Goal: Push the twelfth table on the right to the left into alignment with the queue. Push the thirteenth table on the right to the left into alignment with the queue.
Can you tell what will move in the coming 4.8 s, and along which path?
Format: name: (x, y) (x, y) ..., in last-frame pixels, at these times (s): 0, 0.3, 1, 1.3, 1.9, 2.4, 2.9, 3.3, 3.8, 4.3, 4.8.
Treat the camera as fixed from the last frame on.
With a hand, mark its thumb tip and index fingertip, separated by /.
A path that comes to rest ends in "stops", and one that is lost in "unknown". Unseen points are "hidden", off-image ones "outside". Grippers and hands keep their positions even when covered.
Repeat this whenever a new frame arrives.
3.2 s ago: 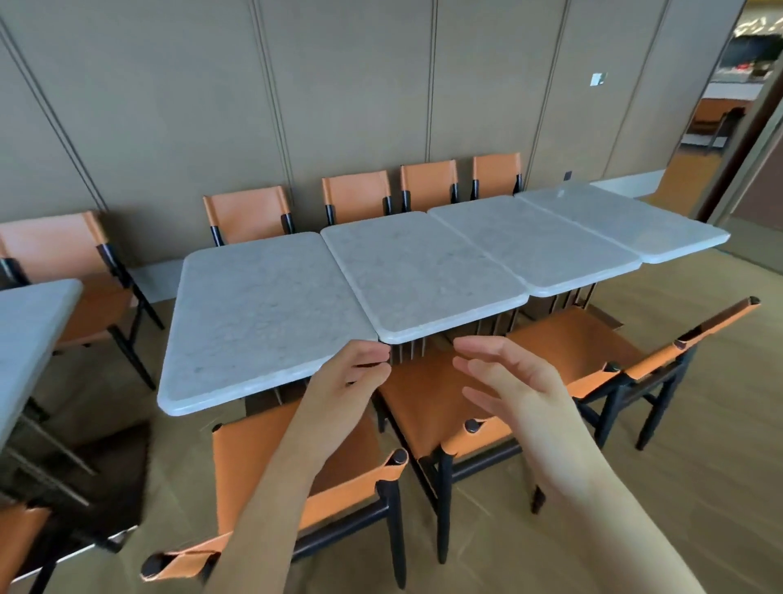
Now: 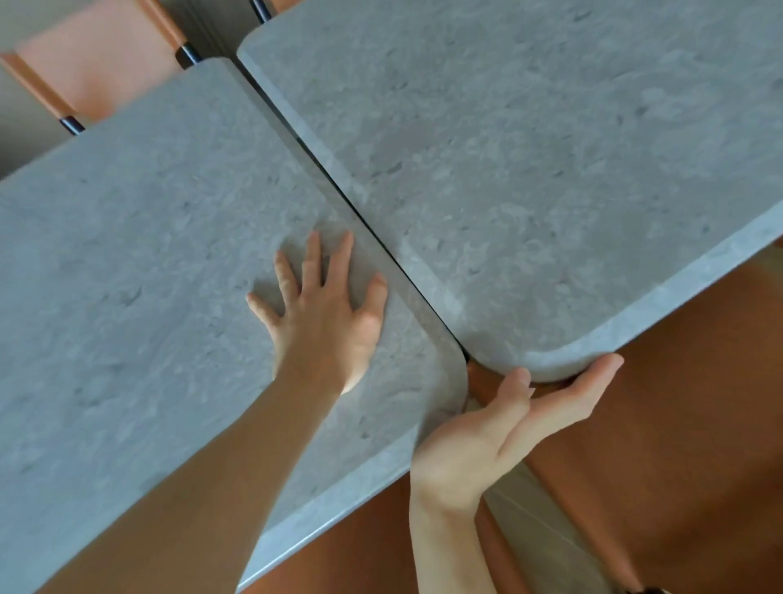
left hand: (372, 273)/(341, 226) (376, 275)/(341, 229) (315, 410)/(346, 424) unknown

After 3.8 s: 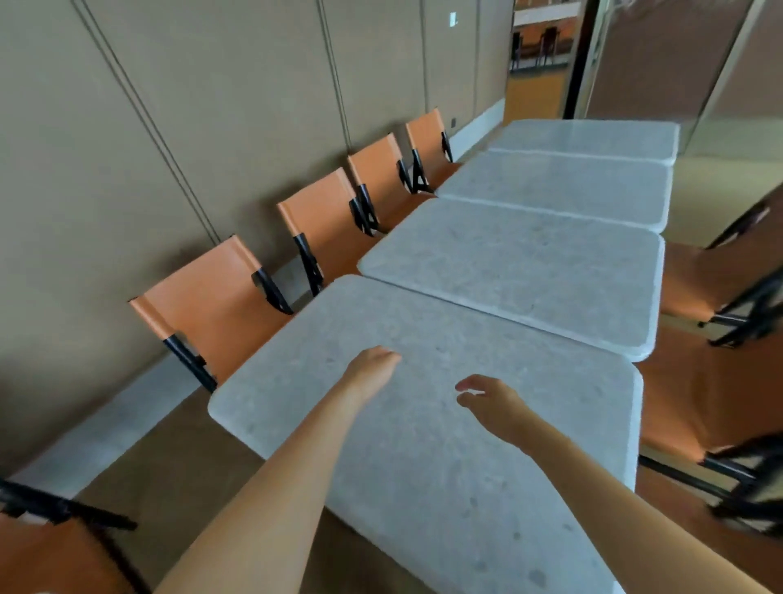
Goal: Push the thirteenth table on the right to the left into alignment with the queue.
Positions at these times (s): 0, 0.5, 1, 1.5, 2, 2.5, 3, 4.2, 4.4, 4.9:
grey marble-top table: (440, 416) (440, 416) (440, 416) (440, 416) (440, 416) (443, 382) (446, 368) (436, 364) (441, 358) (437, 353)
left hand: (396, 358)/(394, 373) (427, 350)/(431, 355) (370, 304)/(374, 297) (354, 293)/(362, 278) (356, 294)/(373, 285) (360, 297)/(373, 284) (362, 301)/(374, 284) (365, 300)/(378, 283) stops
right hand: (461, 400)/(457, 394) (505, 389)/(509, 386) (416, 319)/(433, 310) (385, 322)/(421, 329) (380, 313)/(421, 325) (371, 328)/(389, 335) (363, 309)/(389, 332) (372, 313)/(394, 331) stops

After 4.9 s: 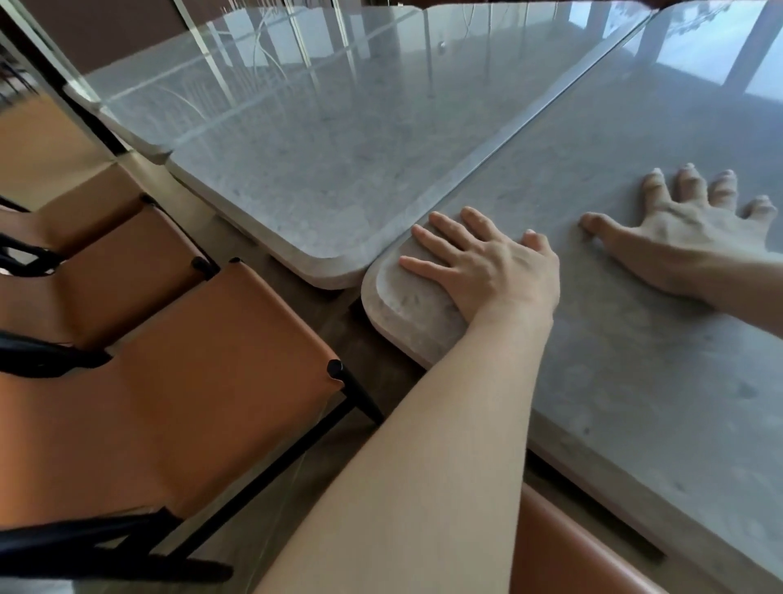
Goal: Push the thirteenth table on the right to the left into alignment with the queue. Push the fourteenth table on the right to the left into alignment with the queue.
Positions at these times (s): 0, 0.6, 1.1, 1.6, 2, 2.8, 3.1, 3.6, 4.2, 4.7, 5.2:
grey marble-top table: (655, 159) (663, 155) (668, 159) (712, 153) stops
left hand: (519, 232)/(456, 207) (522, 230)/(461, 203) (519, 226)/(459, 203) (603, 333)/(574, 307) unknown
right hand: (586, 214)/(657, 170) (590, 213)/(660, 169) (588, 212)/(661, 167) (709, 294)/(699, 233) unknown

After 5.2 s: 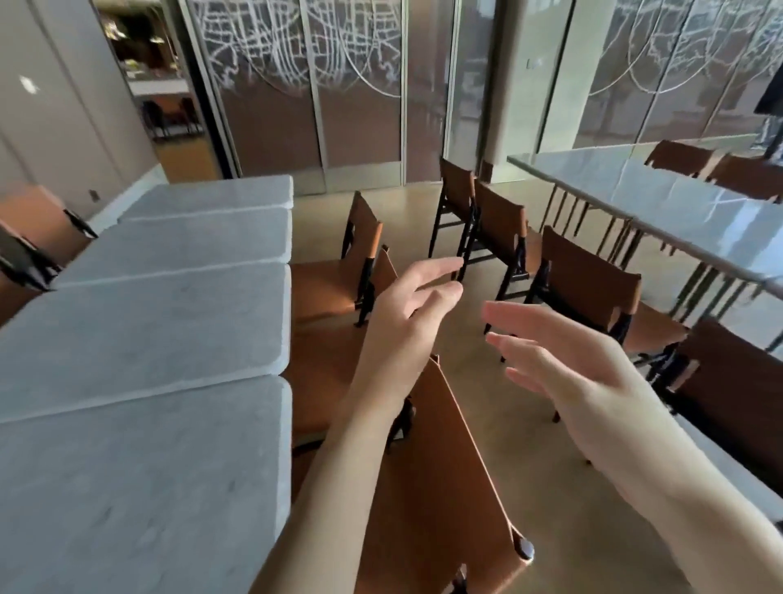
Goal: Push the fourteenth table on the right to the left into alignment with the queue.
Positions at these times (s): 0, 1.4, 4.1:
left hand: (460, 279)/(472, 253) (502, 134)/(508, 124) (281, 254)/(290, 266)
right hand: (503, 338)/(481, 297) (539, 110)/(532, 102) (275, 236)/(262, 244)

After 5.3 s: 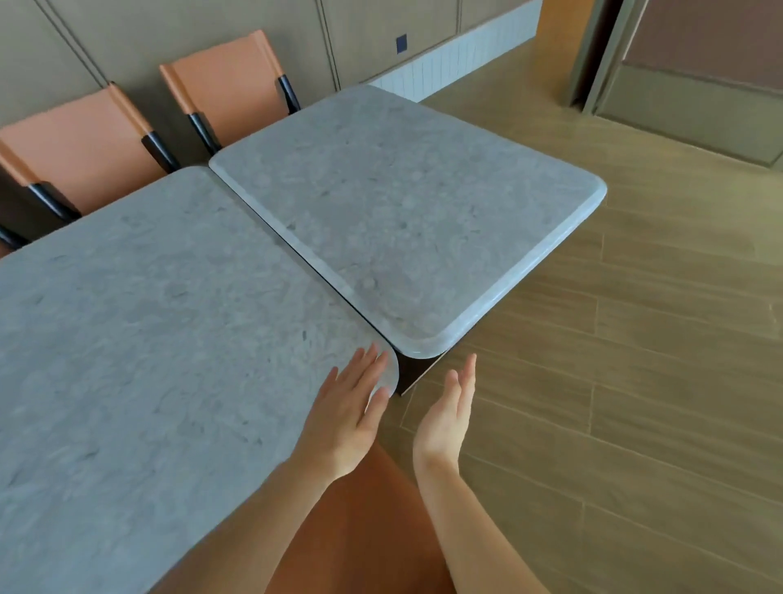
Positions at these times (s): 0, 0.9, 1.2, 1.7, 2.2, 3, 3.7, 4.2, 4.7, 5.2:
grey marble-top table: (404, 202) (404, 202) (404, 202) (404, 202) (404, 202) (430, 190) (421, 191) (427, 192) (428, 197) (423, 191)
left hand: (381, 386)/(383, 347) (366, 370)/(362, 337) (366, 370)/(362, 337) (364, 366)/(358, 332) (370, 369)/(364, 338) (492, 308)/(459, 255) (500, 301)/(454, 253) (502, 300)/(455, 255) (497, 302)/(454, 253) (492, 298)/(447, 252)
right hand: (458, 376)/(478, 353) (404, 352)/(449, 346) (406, 354)/(449, 347) (410, 356)/(449, 339) (498, 331)/(499, 267) (533, 273)/(489, 225) (533, 275)/(494, 235) (530, 273)/(494, 232) (529, 273)/(490, 230) (520, 270)/(485, 226)

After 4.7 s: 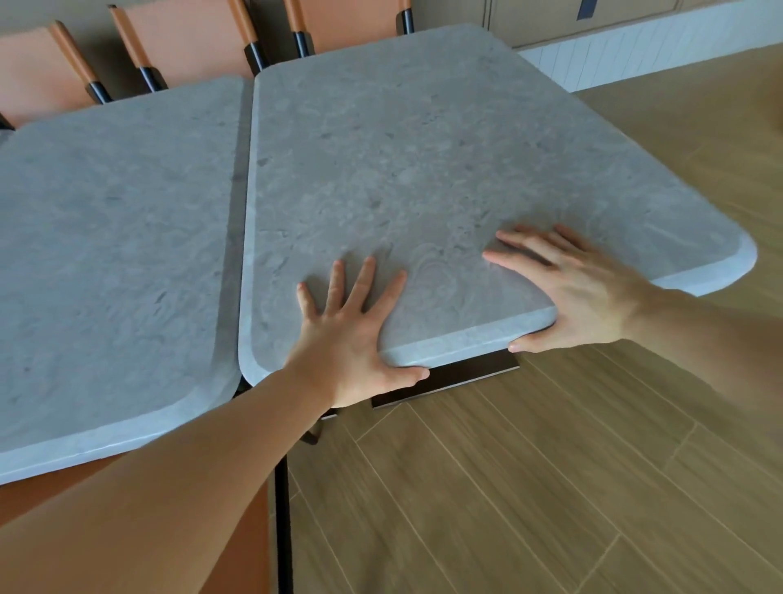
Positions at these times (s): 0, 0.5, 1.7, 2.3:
grey marble-top table: (447, 178) (442, 166) (444, 158) (438, 162)
left hand: (424, 371)/(400, 266) (418, 361)/(394, 259) (298, 319)/(304, 328) (302, 349)/(307, 358)
right hand: (512, 348)/(491, 253) (501, 337)/(488, 244) (512, 263)/(490, 277) (511, 281)/(496, 299)

